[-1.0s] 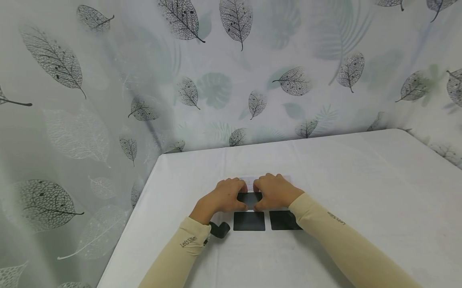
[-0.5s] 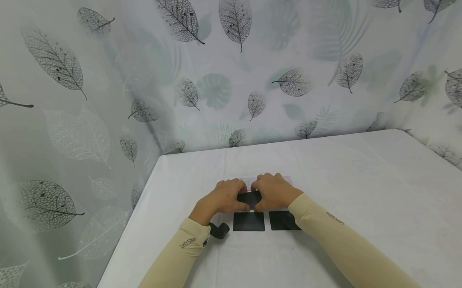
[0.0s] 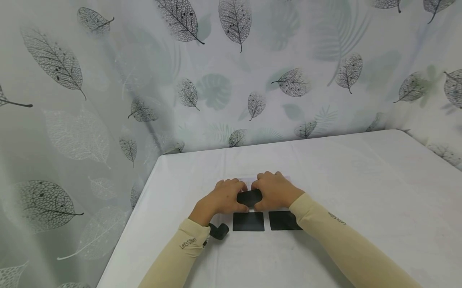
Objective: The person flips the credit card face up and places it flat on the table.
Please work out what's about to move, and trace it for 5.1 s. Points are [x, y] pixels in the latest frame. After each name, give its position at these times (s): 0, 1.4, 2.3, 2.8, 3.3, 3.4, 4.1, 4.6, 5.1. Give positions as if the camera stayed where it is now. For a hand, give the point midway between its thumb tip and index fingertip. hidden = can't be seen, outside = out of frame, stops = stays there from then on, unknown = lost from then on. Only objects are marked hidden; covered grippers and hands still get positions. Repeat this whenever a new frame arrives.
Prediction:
black VIP card: [249, 198] [249, 196] [248, 192] stops
left hand: [250, 201] [246, 198] [245, 192] [247, 191] [249, 189] [248, 190] [251, 194] stops
right hand: [256, 201] [255, 199] [255, 197] [254, 195] [252, 193] stops

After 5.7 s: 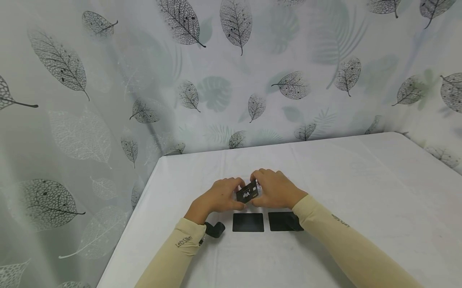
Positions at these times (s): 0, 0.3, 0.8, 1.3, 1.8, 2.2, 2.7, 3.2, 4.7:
black VIP card: [248, 192] [248, 194] [248, 195] [249, 196] [249, 198] [249, 198] [250, 202] [261, 201] [261, 201]
left hand: [247, 198] [247, 199] [247, 199] [247, 200] [248, 200] [248, 201] [250, 199] [260, 200] [274, 202]
right hand: [254, 192] [255, 195] [255, 196] [256, 197] [257, 200] [257, 200] [256, 198] [266, 198] [283, 201]

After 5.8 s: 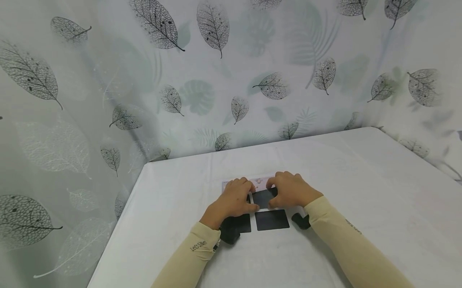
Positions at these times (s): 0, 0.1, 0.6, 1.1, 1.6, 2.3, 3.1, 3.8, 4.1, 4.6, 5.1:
black VIP card: [266, 198] [266, 198] [264, 197] [262, 194] [262, 192] [262, 187] [261, 184] [260, 185] [261, 186] [262, 189] [263, 192]
left hand: [258, 201] [258, 201] [259, 202] [261, 197] [260, 192] [260, 186] [266, 187] [261, 193] stops
right hand: [270, 198] [270, 198] [270, 198] [268, 196] [267, 194] [265, 193] [262, 191] [262, 184] [264, 184] [267, 190] [269, 193]

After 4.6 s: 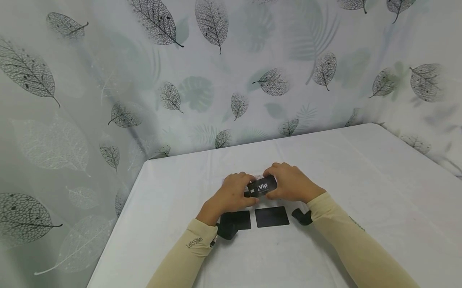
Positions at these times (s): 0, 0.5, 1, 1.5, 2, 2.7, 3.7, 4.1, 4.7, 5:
black VIP card: [262, 186] [263, 189] [264, 192] [265, 193] [267, 197] stops
left hand: [259, 190] [260, 192] [261, 194] [262, 195] [260, 194] [244, 213] [239, 224] stops
right hand: [267, 187] [269, 191] [269, 194] [270, 194] [269, 193] [267, 196] [253, 215] [249, 224] [243, 224] [243, 223]

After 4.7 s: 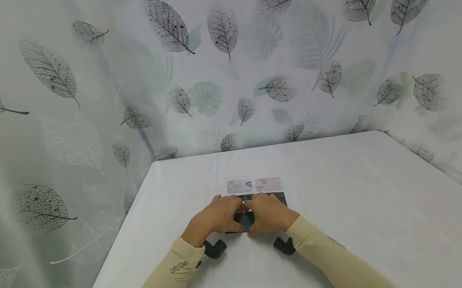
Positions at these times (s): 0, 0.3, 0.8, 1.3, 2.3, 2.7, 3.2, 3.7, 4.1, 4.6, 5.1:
black VIP card: [241, 222] [241, 222] [244, 217] [245, 214] [242, 209] [243, 208] [244, 206] [245, 206] [244, 207] stops
left hand: [244, 223] [245, 221] [244, 221] [242, 217] [241, 207] [243, 204] stops
right hand: [249, 224] [248, 223] [250, 218] [251, 218] [250, 218] [249, 216] [249, 216] [246, 218] [247, 214] [246, 202] [245, 203]

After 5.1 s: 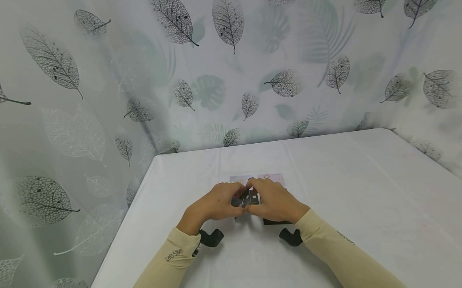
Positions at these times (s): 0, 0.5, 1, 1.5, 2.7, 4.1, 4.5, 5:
left hand: [248, 202] [245, 206] [244, 208] [244, 210] [253, 209] [270, 216] stops
right hand: [248, 200] [251, 203] [252, 202] [253, 207] [255, 207] [280, 205] [283, 210] [283, 213]

